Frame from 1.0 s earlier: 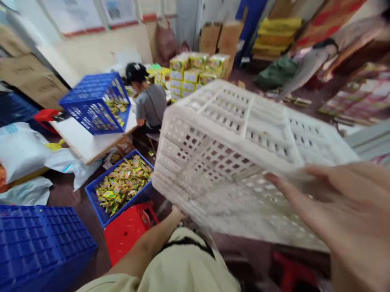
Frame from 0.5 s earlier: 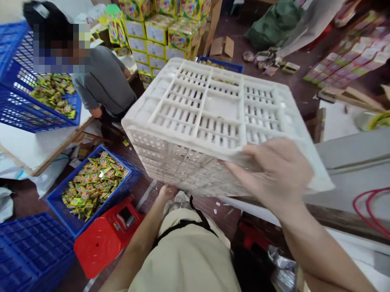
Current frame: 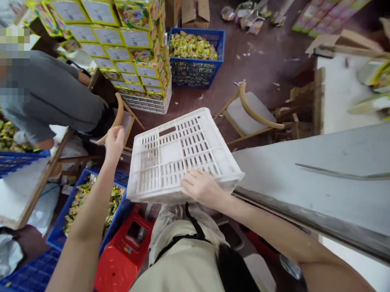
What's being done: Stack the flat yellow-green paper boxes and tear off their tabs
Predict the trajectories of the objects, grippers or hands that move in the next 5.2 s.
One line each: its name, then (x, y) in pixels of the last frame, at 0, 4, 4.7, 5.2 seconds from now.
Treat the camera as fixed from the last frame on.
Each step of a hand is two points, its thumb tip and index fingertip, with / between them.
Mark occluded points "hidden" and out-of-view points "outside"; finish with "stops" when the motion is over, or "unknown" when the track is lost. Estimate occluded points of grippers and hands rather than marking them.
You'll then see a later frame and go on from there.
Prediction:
white plastic crate: (180, 158) (165, 145) (178, 112) (189, 43)

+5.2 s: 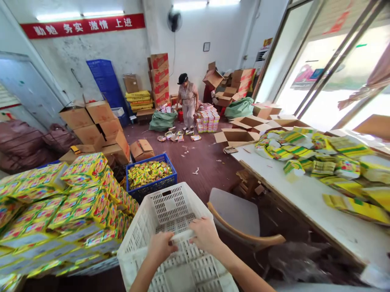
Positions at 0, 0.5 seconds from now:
white plastic crate: (174, 239) (177, 166)
left hand: (176, 248)/(172, 244) (183, 181)/(181, 183)
right hand: (190, 238)/(192, 233) (191, 179)/(193, 176)

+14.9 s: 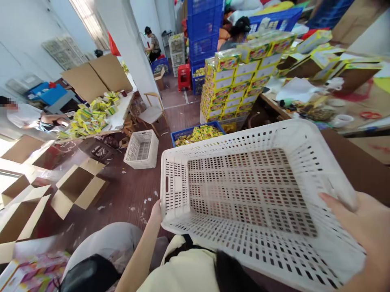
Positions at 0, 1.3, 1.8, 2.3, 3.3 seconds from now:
white plastic crate: (250, 195) (119, 116) (118, 117) (125, 117) (136, 102)
left hand: (163, 198)/(168, 197) (110, 172)/(112, 172) (117, 171)/(117, 173) (133, 163)/(133, 164) (135, 161)/(133, 162)
right hand: (319, 192)/(326, 197) (149, 130)/(152, 131) (141, 129)/(144, 128) (145, 142)/(149, 141) (145, 142)/(146, 141)

